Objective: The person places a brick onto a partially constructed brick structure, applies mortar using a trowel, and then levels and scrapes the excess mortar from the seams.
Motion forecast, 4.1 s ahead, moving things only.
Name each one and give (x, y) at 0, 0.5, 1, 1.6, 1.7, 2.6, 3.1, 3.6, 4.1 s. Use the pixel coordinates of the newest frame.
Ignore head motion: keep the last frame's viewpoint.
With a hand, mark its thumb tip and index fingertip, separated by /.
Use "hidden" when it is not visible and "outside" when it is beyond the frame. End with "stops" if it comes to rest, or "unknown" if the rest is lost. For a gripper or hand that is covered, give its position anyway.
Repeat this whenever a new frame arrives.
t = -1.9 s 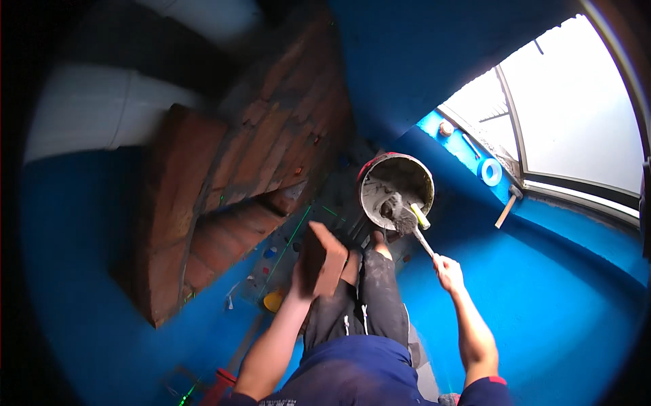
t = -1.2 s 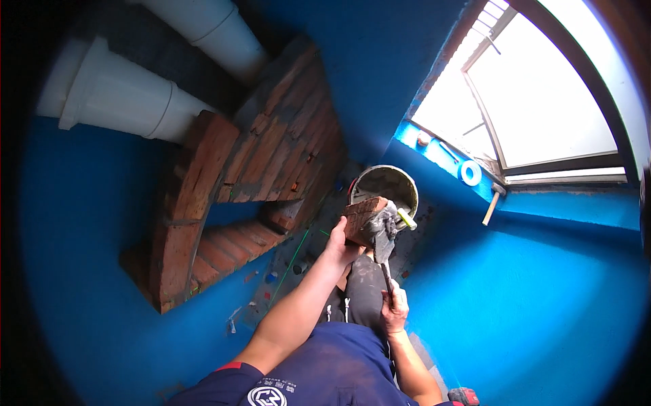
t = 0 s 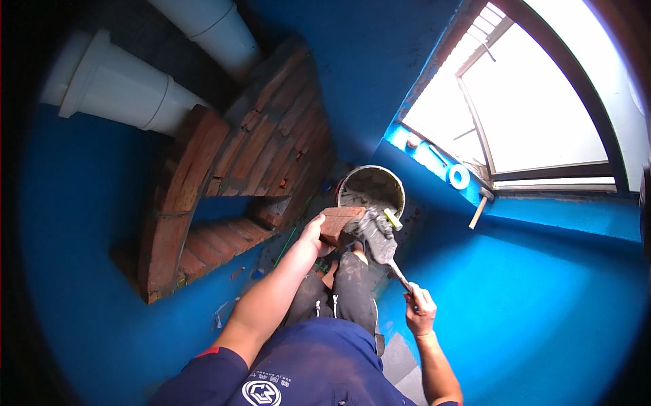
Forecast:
red clay brick: (342, 226) (330, 243) (293, 219) (267, 226) (262, 224) (246, 51) (246, 63) (248, 73) (255, 73)
metal brick trowel: (394, 265) (405, 236) (390, 226) (375, 254) (377, 259) (395, 283) (416, 277) (426, 260) (425, 248)
left hand: (323, 214)/(339, 215) (320, 223)/(328, 229) (282, 190)/(293, 199) (254, 202)/(269, 211) (249, 202)/(264, 210) (254, 49)/(245, 23) (252, 69)/(239, 41) (251, 74)/(237, 47) (259, 75)/(244, 46)
right hand: (407, 295)/(411, 284) (414, 268)/(415, 266) (392, 255)/(382, 264) (376, 274)/(379, 272) (379, 283)/(383, 280) (397, 299)/(398, 307) (417, 296)/(412, 305) (427, 281)/(422, 292) (425, 272)/(422, 282)

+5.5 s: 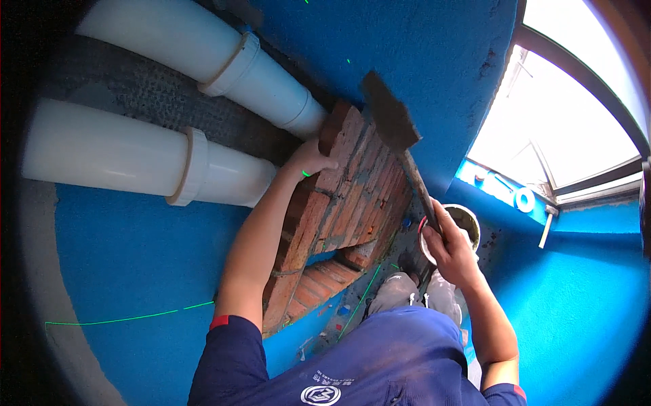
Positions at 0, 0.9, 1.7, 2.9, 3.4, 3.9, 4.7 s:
metal brick trowel: (409, 165) (351, 156) (360, 171) (360, 220) (354, 235) (373, 250) (357, 228)
left hand: (341, 168)/(332, 138) (333, 167)/(324, 139) (332, 167)/(321, 139) (330, 166)/(329, 146) (329, 164)/(327, 144) (307, 202)/(288, 181) (306, 222)/(297, 201)
right hand: (429, 232)/(430, 200) (381, 218)/(379, 192) (386, 232)/(393, 208) (377, 258)/(386, 260) (373, 274)/(382, 276) (389, 283)/(396, 287) (376, 268)/(385, 270)

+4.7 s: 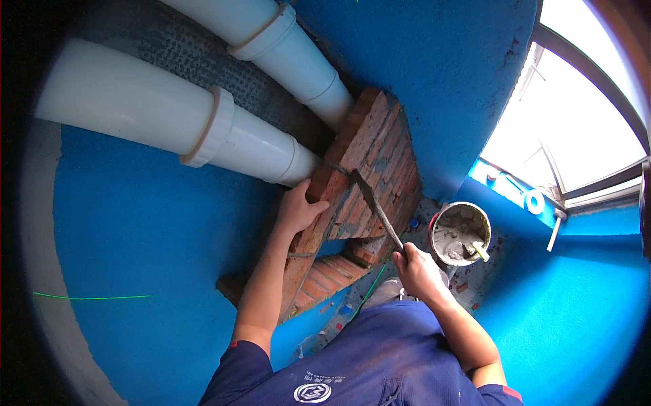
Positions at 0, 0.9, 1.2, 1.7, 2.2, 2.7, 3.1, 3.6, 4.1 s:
metal brick trowel: (379, 212) (389, 209) (388, 200) (387, 200) (387, 199) (387, 200) (395, 209) (374, 226) (411, 192)
left hand: (326, 203)/(317, 182) (328, 205)/(318, 182) (329, 203)/(318, 180) (328, 203)/(318, 180) (329, 204)/(319, 181) (326, 207)/(315, 182) (334, 171)/(315, 149) (352, 143)/(330, 145) (349, 140)/(331, 123)
right hand: (397, 255)/(405, 258) (408, 250)/(417, 252) (409, 245)/(419, 246) (409, 245)/(418, 246) (409, 244)/(419, 246) (410, 245)/(420, 246) (415, 248)/(424, 251) (393, 266)/(402, 267) (415, 235)/(418, 239)

